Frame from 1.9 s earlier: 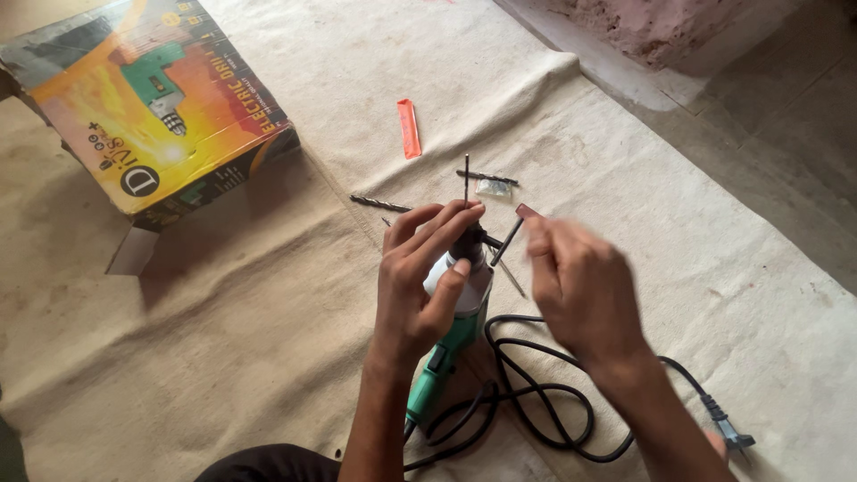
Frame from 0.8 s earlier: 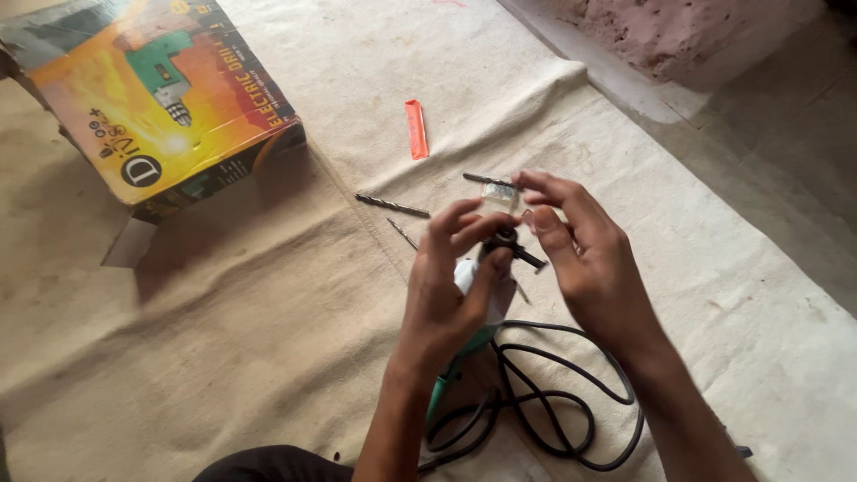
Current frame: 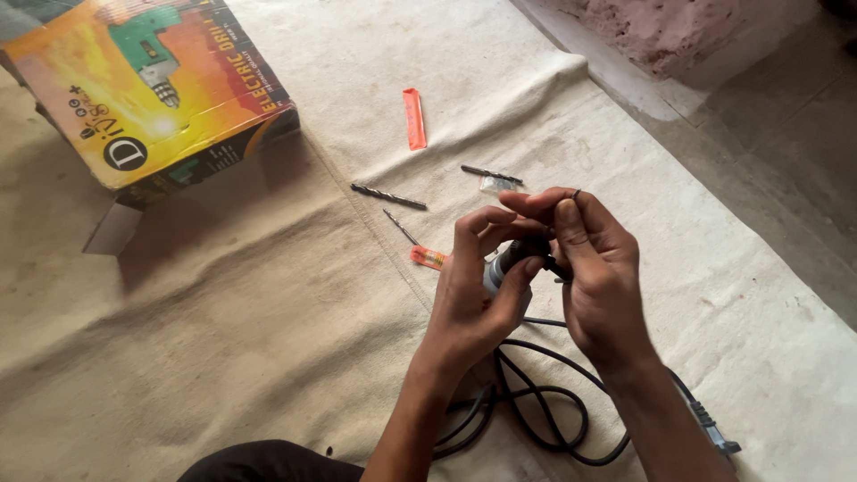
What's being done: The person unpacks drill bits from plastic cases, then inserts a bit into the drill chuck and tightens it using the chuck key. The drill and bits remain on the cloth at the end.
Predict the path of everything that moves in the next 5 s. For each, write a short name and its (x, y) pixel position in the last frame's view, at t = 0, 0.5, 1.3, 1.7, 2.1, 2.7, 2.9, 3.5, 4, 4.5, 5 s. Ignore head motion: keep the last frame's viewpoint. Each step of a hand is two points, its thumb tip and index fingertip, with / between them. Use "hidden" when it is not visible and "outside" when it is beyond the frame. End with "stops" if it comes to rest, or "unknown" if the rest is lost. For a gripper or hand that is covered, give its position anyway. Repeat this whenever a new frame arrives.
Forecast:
green corded electric drill: (493, 289) (499, 293) (497, 294) (490, 295) (486, 299) (487, 306) (488, 314) (483, 323) stops
black T-shaped chuck key: (558, 270) (571, 282) hidden hidden (548, 278) (549, 275) (537, 267) (530, 262) (520, 253) (512, 247) (530, 262)
thin dark drill bit: (566, 208) (565, 214) (563, 222) (555, 229) (554, 217) (539, 224) (522, 221) (510, 215) (488, 192) (495, 190) (498, 191)
left hand: (538, 261)/(512, 211) (548, 268)/(516, 216) (532, 262)/(512, 217) (530, 263)/(509, 227) (525, 264)/(513, 225) (528, 263)/(529, 232) (515, 254)/(514, 225) (507, 230)/(503, 218) (492, 204)/(489, 194) (499, 203)/(492, 193) (500, 203)/(496, 192)
right hand: (568, 204)/(529, 206) (574, 194)/(529, 195) (558, 221)/(519, 225) (550, 231)/(513, 236) (558, 215)/(512, 220) (540, 232)/(522, 193) (556, 225)/(537, 204) (513, 275)/(519, 247) (508, 282)/(507, 241) (525, 258)/(540, 276) (555, 238)/(546, 234)

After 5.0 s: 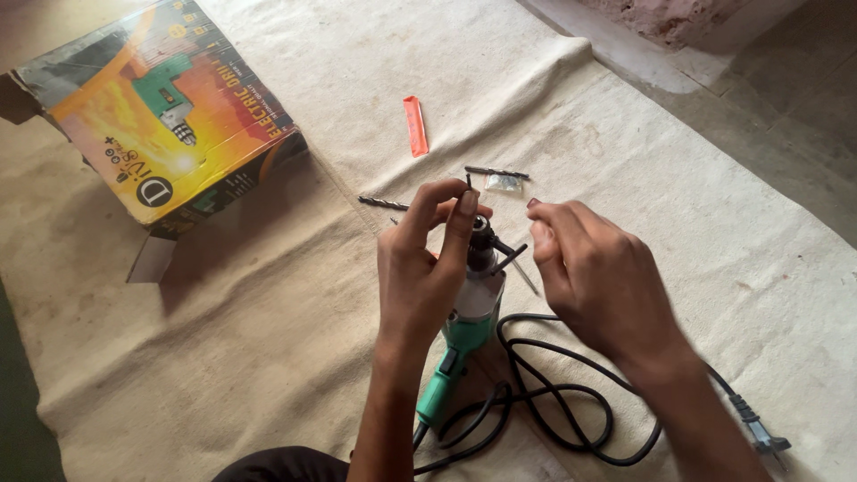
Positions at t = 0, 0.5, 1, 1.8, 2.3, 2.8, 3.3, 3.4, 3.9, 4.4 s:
left hand: (471, 200)/(470, 190) (473, 197)/(468, 186) (475, 195)/(470, 185) (474, 196)/(468, 187) (480, 197)/(472, 188) (484, 200)/(477, 189) (480, 197)/(474, 186) (474, 194)/(466, 181) (465, 190)/(456, 180) (466, 233)/(473, 205)
right hand: (538, 228)/(535, 225) (498, 253)/(508, 288) (515, 263)/(520, 217) (498, 260)/(528, 271) (498, 245)/(525, 252) (562, 203)/(539, 246) (508, 268)/(512, 262) (497, 258)/(493, 287) (503, 263)/(496, 211) (501, 238)/(494, 303)

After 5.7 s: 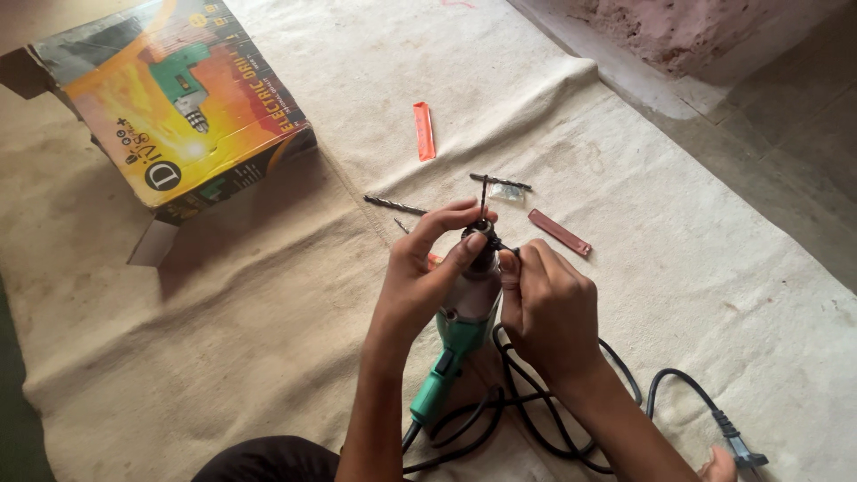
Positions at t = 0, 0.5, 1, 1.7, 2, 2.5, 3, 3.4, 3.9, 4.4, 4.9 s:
green corded electric drill: (463, 317) (465, 316) (465, 318) (474, 325) (482, 321) (460, 314) (462, 286) (443, 266) (494, 243) (499, 251) (510, 327)
black T-shaped chuck key: (510, 250) (512, 241) (510, 240) (518, 247) (521, 238) (564, 228) (558, 242) (558, 242) hidden hidden hidden
thin dark drill bit: (483, 198) (483, 193) (479, 195) (505, 199) (507, 191) (414, 186) (325, 204) (277, 224) (318, 205) (312, 227) (256, 295)
left hand: (483, 243)/(486, 216) (484, 239)/(484, 226) (483, 238)/(485, 212) (499, 238)/(499, 219) (503, 237)/(500, 210) (470, 240)/(447, 217) (377, 223)/(383, 207) (331, 222)/(347, 210) (301, 243)/(382, 181) (285, 259)/(385, 191) (200, 336)/(366, 235)
right hand: (504, 251)/(521, 276) (511, 241)/(503, 282) (507, 240)/(495, 286) (536, 224)/(509, 283) (539, 217)/(513, 271) (551, 237)/(547, 255) (512, 290)/(485, 275) (520, 267)/(452, 311) (616, 235)/(501, 280) (662, 237)/(516, 265) (779, 329)/(540, 341)

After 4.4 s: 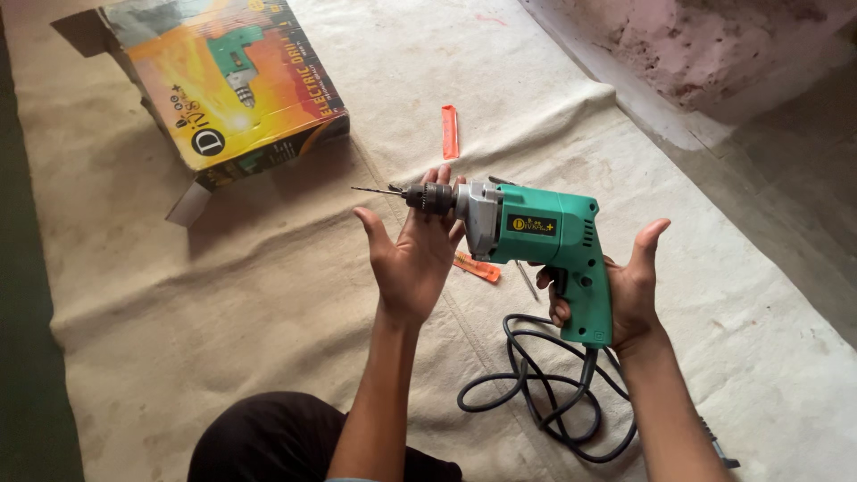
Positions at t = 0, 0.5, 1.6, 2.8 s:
green corded electric drill: (533, 229) (552, 276) (519, 345) (542, 246)
thin dark drill bit: (372, 190) (345, 225) (314, 366) (369, 242)
left hand: (352, 211)/(438, 167) (313, 243)/(431, 194) (379, 339)/(418, 317) (407, 243)/(443, 235)
right hand: (675, 230)/(541, 249) (770, 296)/(570, 298) (669, 336)/(568, 347) (579, 282)/(567, 269)

